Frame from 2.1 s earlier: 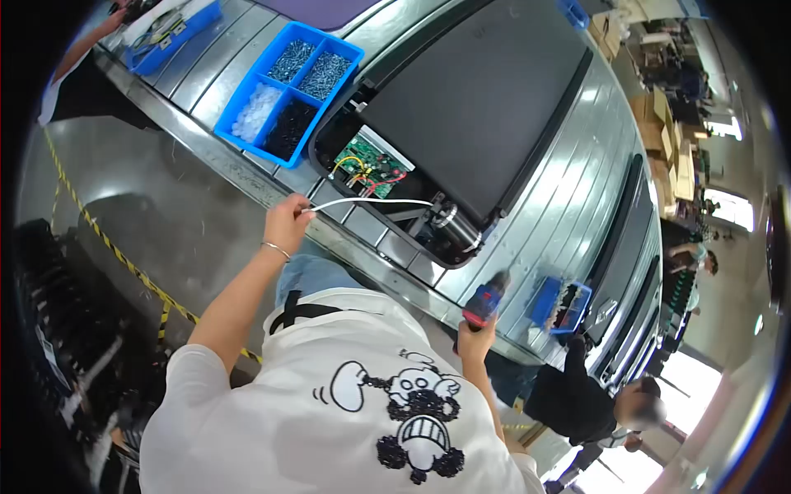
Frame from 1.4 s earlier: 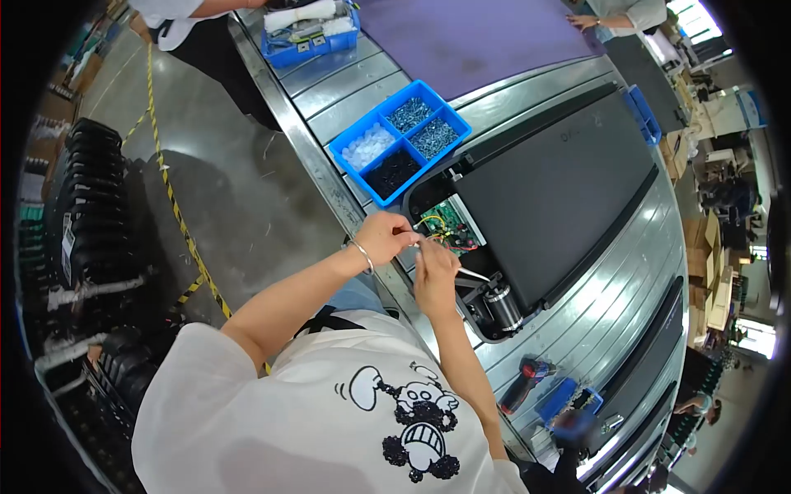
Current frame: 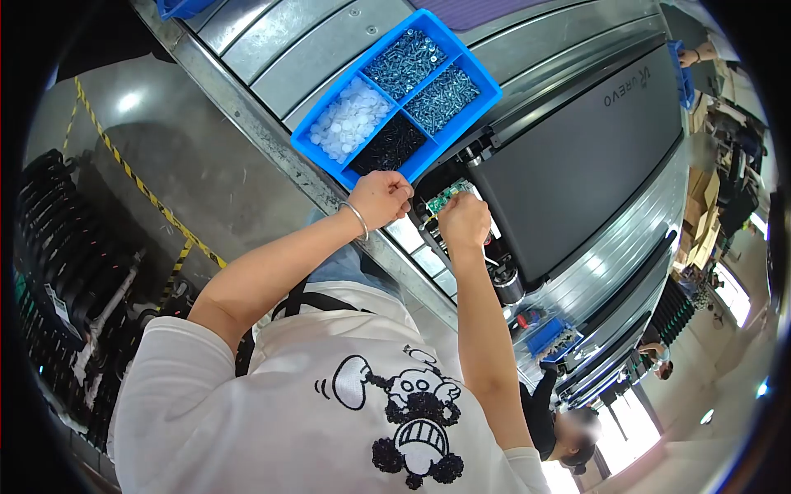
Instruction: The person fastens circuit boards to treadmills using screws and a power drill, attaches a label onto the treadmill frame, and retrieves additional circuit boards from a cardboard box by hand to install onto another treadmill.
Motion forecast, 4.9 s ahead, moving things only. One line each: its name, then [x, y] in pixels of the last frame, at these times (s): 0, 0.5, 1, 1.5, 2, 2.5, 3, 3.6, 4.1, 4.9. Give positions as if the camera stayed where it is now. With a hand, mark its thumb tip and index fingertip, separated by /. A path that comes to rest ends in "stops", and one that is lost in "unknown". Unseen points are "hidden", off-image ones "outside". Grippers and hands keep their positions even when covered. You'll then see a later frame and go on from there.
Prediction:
white motor cable: [487, 259] [472, 238] [469, 231] stops
small QR code label with yellow stripe: outside outside outside outside [405, 168] [535, 118] [533, 112] [533, 112] [539, 115] [538, 109]
left hand: [407, 193]/[410, 198] [388, 206]/[389, 198] [230, 50]/[229, 53] outside [379, 164]/[384, 144] [359, 38]/[345, 24] [360, 38]/[349, 29] [361, 38]/[350, 31] [360, 42]/[343, 25] [499, 96]/[537, 127]
right hand: [453, 201]/[456, 207] [463, 215]/[471, 210] [464, 314]/[460, 316] [347, 227]/[350, 230] [415, 192]/[415, 194] [541, 125]/[534, 126] [540, 118]/[532, 120] [540, 117]/[532, 119] [546, 126]/[538, 147] [318, 327]/[312, 331]

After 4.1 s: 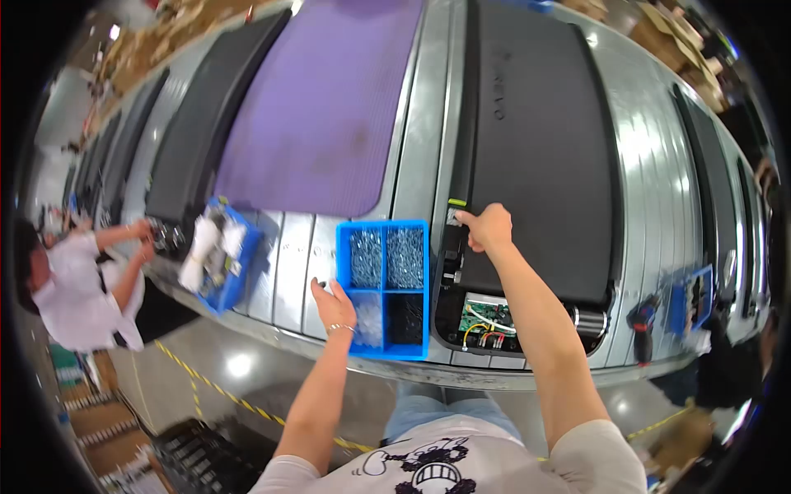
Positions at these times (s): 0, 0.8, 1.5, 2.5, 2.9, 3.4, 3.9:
blue and red cordless drill: [643, 325] [643, 325] [643, 325] [643, 325] [643, 325] [643, 325] [656, 396]
blue four-compartment screw tray: [384, 289] [384, 289] [383, 299] [411, 329] [375, 283] [410, 390] [580, 402]
left hand: [334, 283]/[320, 278] [425, 232]/[465, 219] [375, 341]/[356, 325] [495, 329]/[494, 315] [366, 334]/[354, 330] [413, 417]/[413, 414] [553, 433]/[550, 426]
right hand: [464, 215]/[475, 233] [474, 455]/[472, 460] [516, 457]/[514, 459] [587, 421]/[589, 419] [634, 358]/[655, 340] [630, 356]/[645, 341] [653, 421]/[661, 404]

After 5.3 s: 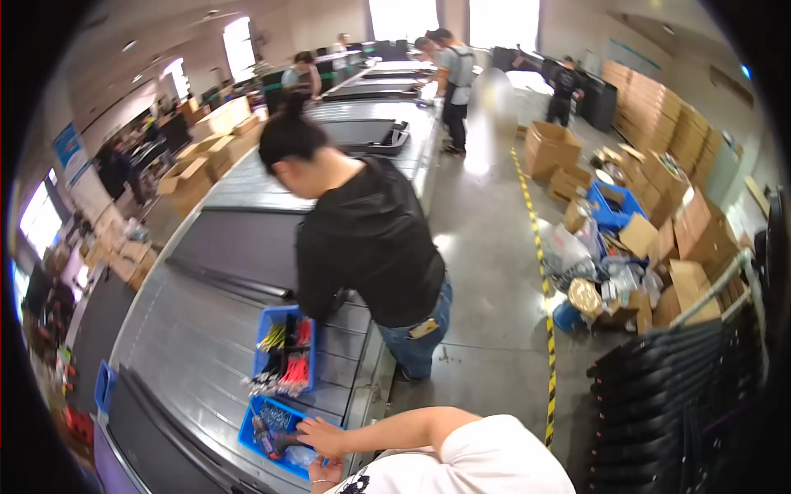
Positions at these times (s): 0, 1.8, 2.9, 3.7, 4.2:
green circuit board: hidden hidden [552, 113] [535, 156] [535, 156]
stack of green circuit boards: hidden hidden [559, 115] [549, 142] [549, 141]
left hand: [318, 456]/[329, 451] [546, 63]/[544, 60] [549, 113]/[549, 113] [534, 155]/[535, 154] [536, 155]/[537, 154]
right hand: [317, 446]/[304, 439] [565, 200]/[567, 204] [564, 133]/[566, 136] [547, 159]/[547, 158] [549, 159]/[550, 159]

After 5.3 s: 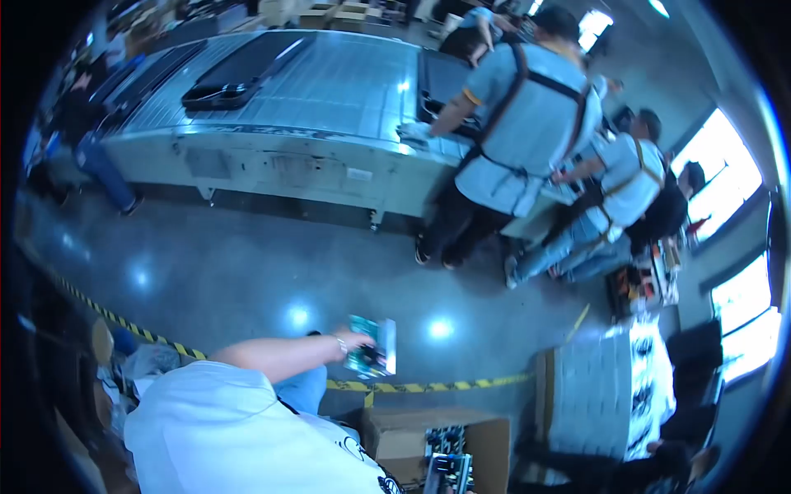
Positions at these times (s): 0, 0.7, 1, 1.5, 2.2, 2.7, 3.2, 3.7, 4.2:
green circuit board: [371, 347] [230, 197] [248, 158] [271, 95] [266, 94] [266, 94] hidden hidden hidden
stack of green circuit boards: [447, 474] [334, 141] [358, 97] [359, 74] hidden hidden hidden hidden hidden
left hand: [372, 343]/[370, 341] [226, 174]/[226, 180] [250, 132]/[242, 138] [276, 81]/[261, 79] [133, 306]/[137, 307] [100, 258]/[102, 257] [68, 277]/[69, 276] [51, 231]/[51, 231] [60, 198]/[61, 198]
right hand: outside [345, 146]/[358, 155] [363, 92]/[370, 103] [359, 83]/[367, 80] [224, 177]/[227, 179] [134, 196]/[139, 196] [71, 208]/[73, 210] [73, 195]/[76, 197] [77, 146]/[79, 147]

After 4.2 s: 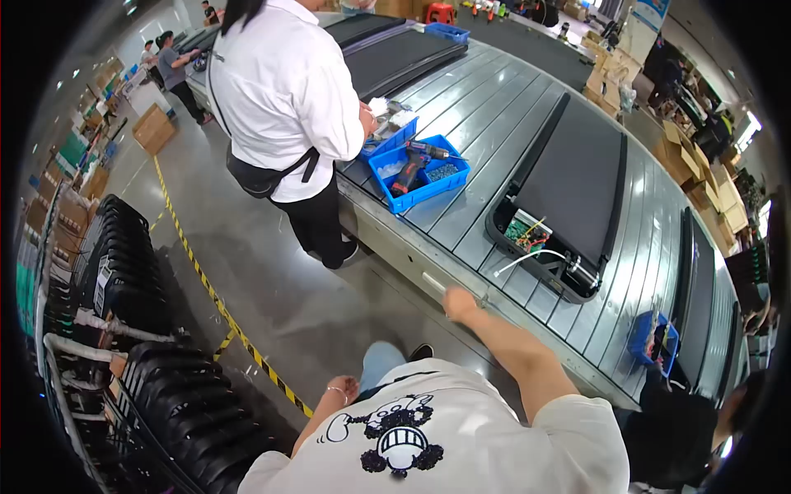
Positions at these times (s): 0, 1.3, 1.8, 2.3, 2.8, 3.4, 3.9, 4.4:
blue and red cordless drill: [414, 161] [466, 186] [477, 177] [493, 195] [546, 246] [542, 262] [538, 254] [532, 233]
blue four-compartment screw tray: [419, 174] [458, 193] [463, 188] stops
small silver screw: hidden hidden [457, 175] [472, 178] [544, 212] [514, 222] [511, 229] [513, 216]
left hand: [348, 374]/[350, 375] [435, 222]/[428, 230] [453, 164]/[455, 170] [471, 168]/[473, 175] [534, 202]/[536, 202] [508, 223]/[507, 224] [504, 237]/[507, 236] [514, 231]/[507, 227]
right hand: [444, 300]/[449, 302] [460, 202]/[463, 199] [471, 193]/[475, 191] [485, 207]/[491, 203] [532, 255]/[541, 250] [535, 276]/[541, 268] [534, 268]/[538, 264] [536, 248]/[540, 250]

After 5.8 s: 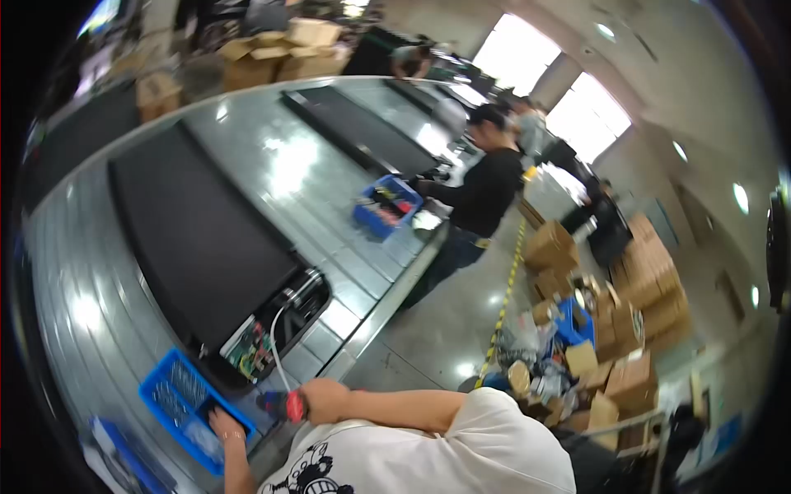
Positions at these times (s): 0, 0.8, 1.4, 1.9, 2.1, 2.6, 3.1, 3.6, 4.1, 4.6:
blue and red cordless drill: [284, 405] [346, 388] [376, 384] [398, 378] [402, 376] [396, 372] [346, 364] [305, 330] [300, 328] [286, 329]
small black screw: hidden hidden hidden [313, 390] [322, 390] [323, 383] [275, 365] [258, 318] stops
left hand: [225, 410]/[220, 408] [213, 428]/[212, 428] [216, 425]/[219, 421] [306, 394]/[306, 388] [314, 391]/[313, 384] [317, 388]/[318, 382] [259, 367]/[265, 367] [250, 339]/[243, 334] stops
right hand: [312, 412]/[308, 404] [369, 390]/[359, 385] [400, 385]/[388, 378] [420, 379]/[405, 369] [422, 378]/[410, 367] [412, 379]/[396, 365] [358, 378]/[350, 368] [311, 346]/[308, 336] [306, 340]/[306, 330] [295, 336]/[298, 325]

